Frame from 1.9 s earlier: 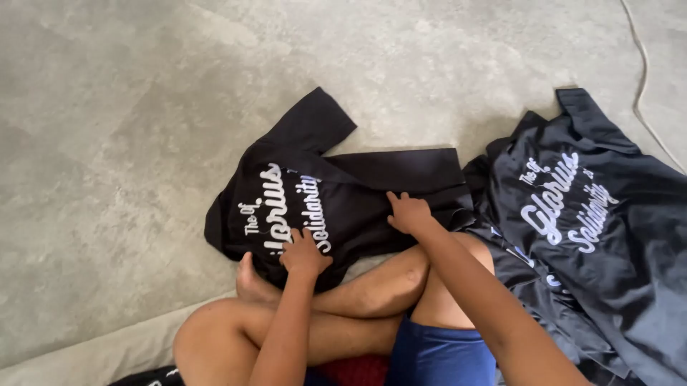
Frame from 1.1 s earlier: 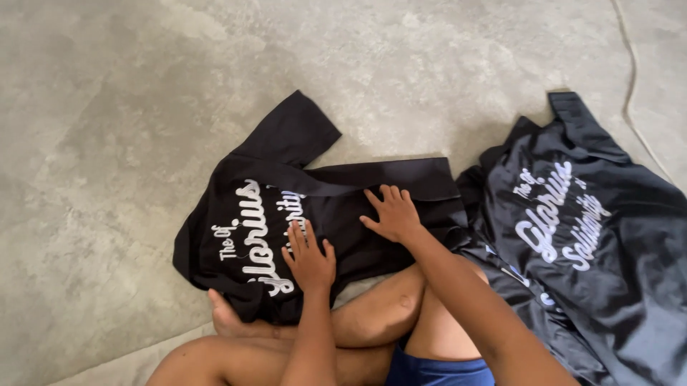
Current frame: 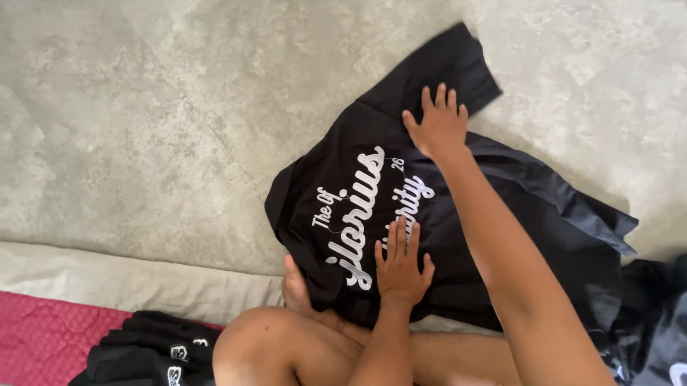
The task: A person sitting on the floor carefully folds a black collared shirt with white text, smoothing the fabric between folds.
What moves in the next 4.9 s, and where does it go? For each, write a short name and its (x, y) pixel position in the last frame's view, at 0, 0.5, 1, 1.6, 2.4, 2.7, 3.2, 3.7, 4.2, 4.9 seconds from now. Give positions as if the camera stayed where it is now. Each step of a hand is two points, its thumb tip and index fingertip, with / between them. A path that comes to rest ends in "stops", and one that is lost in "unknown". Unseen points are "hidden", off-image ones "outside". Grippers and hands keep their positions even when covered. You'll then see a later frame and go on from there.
black collared shirt with white text: (438, 214) (436, 210) (435, 214) (440, 212) (447, 215) (444, 208) (444, 206) (446, 210) (450, 219) (450, 176)
left hand: (428, 255)/(417, 223) (426, 256)/(416, 224) (428, 260)/(417, 228) (429, 258)/(421, 226) (428, 260)/(418, 227) (428, 257)/(418, 224) (427, 257)/(424, 226) (428, 257)/(424, 227) (430, 263)/(426, 233) (389, 202)/(376, 171)
right hand: (405, 113)/(427, 92) (400, 101)/(405, 71) (559, 243)/(562, 232) (571, 213)/(586, 202) (454, 131)/(447, 109) (376, 110)/(389, 79) (407, 101)/(419, 63) (562, 183)/(614, 172) (456, 249)/(492, 222) (480, 196)/(512, 172)

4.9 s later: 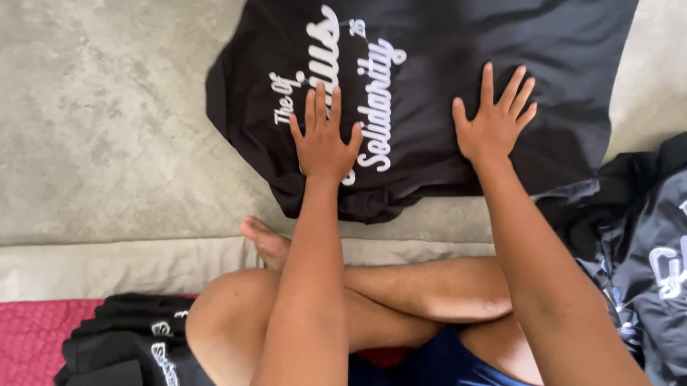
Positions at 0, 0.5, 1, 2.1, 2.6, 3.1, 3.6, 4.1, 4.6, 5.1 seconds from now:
black collared shirt with white text: (421, 80) (412, 35) (411, 17) (426, 52) (418, 86) (426, 71) (426, 81) (427, 91) (423, 61) (416, 103)
left hand: (358, 124)/(336, 88) (357, 53)/(334, 14) (356, 15)/outside (291, 125)/(265, 117) (274, 129)/(263, 116) (277, 176)/(243, 152) (361, 220)/(348, 172) (308, 185)/(290, 163) (285, 140)/(271, 131) (272, 179)/(267, 171)
right hand: (457, 100)/(489, 64) (462, 26)/outside unknown

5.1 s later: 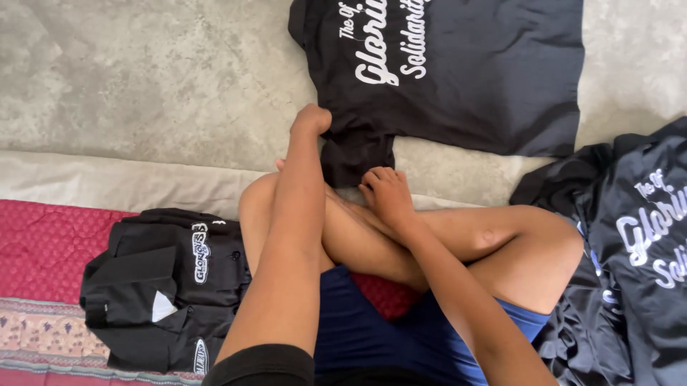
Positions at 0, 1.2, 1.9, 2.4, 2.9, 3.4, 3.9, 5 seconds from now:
black collared shirt with white text: (442, 59) (437, 62) (429, 66) (431, 67) (408, 74) (409, 72) (410, 76) (434, 22)
left hand: (325, 113)/(317, 117) (351, 138)/(326, 99) (336, 165)/(312, 110) (364, 131)/(347, 105) (349, 141)/(320, 103) (348, 141)/(320, 102) (358, 135)/(329, 89) (385, 78)/(359, 30)
right hand: (362, 189)/(368, 189) (499, 155)/(517, 145) (486, 167)/(513, 156) (477, 157)/(485, 148) (527, 165)/(542, 158) (533, 167)/(544, 164) (471, 145)/(486, 122) (474, 87)/(488, 57)

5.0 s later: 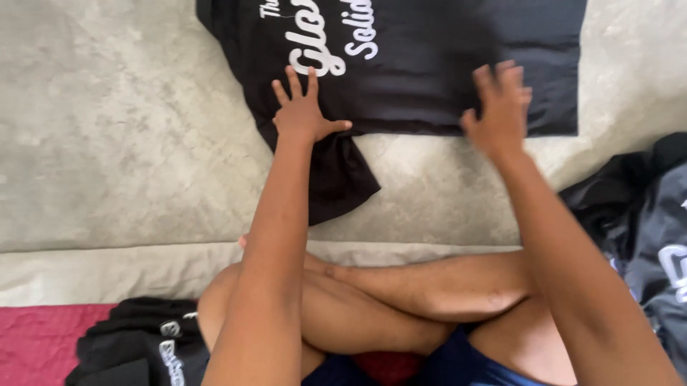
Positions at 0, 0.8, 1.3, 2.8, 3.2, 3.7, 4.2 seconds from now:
black collared shirt with white text: (399, 45) (403, 72) (403, 53) (407, 46) (412, 53) (397, 76) (414, 93)
left hand: (348, 124)/(307, 67) (269, 199)/(257, 188) (338, 215)/(337, 190) (295, 180)/(256, 168) (297, 183)/(313, 159) (270, 222)/(275, 212) (240, 111)/(240, 132)
right hand: (460, 118)/(475, 77) (393, 204)/(396, 196) (512, 176)/(516, 158) (504, 169)/(499, 145) (514, 160)/(513, 152) (532, 179)/(532, 176) (578, 140)/(582, 142)

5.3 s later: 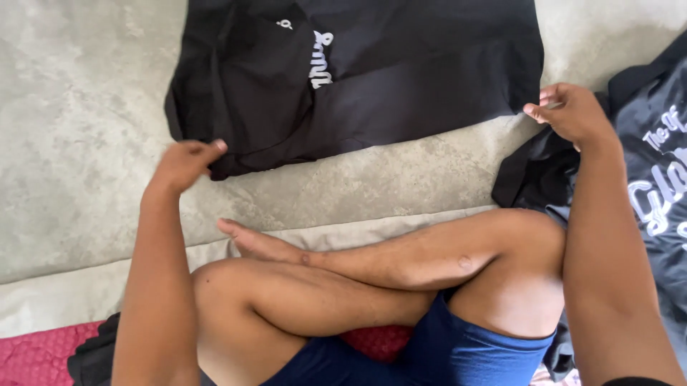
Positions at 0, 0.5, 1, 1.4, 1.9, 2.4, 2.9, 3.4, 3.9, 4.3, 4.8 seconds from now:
black collared shirt with white text: (363, 71) (361, 76) (355, 72) (351, 71) (373, 113) (366, 111) (358, 99) (353, 97) (338, 95) (344, 97) (355, 94)
left hand: (220, 142)/(213, 158) (219, 158)/(193, 170) (220, 148)/(189, 140) (232, 187)/(209, 170) (226, 196)/(216, 180) (231, 196)/(223, 185) (244, 175)/(241, 176) (241, 182)/(239, 179) (241, 178)/(241, 193) (237, 180)/(237, 184) (241, 179)/(238, 183)
right hand: (527, 108)/(540, 103) (552, 104)/(552, 108) (436, 145)/(432, 123) (435, 143)/(429, 135) (447, 181)/(452, 176) (365, 126)/(365, 106) (295, 88)/(293, 61) (268, 76)/(272, 55) (236, 52)/(241, 35) (305, 77)/(331, 62) (330, 64)/(347, 54)

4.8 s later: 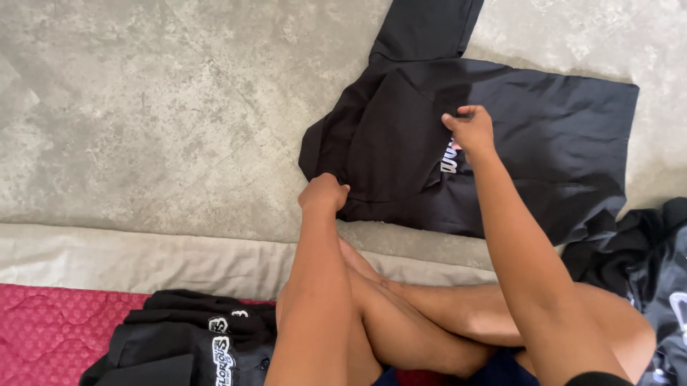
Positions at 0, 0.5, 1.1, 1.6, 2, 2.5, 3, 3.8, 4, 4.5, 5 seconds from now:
black collared shirt with white text: (474, 148) (473, 143) (481, 147) (482, 146) (484, 148) (483, 148) (487, 146) (462, 150) (464, 149) (459, 144) (456, 143)
left hand: (347, 190)/(336, 193) (392, 157)/(382, 160) (373, 138)/(360, 145) (360, 150)/(358, 145) (371, 151)/(364, 150) (364, 154)/(358, 143) (403, 172)/(392, 142) (368, 175)/(358, 142) (366, 175)/(355, 142) (387, 162)/(388, 136) (383, 164)/(386, 136)
right hand: (447, 116)/(461, 112) (442, 122)/(453, 113) (438, 203)/(427, 188) (446, 176)/(438, 166) (451, 165)/(444, 160) (439, 176)/(442, 161) (409, 191)/(413, 162) (591, 214)/(596, 212) (604, 215)/(603, 216) (583, 192)/(588, 185) (586, 186)/(601, 177)

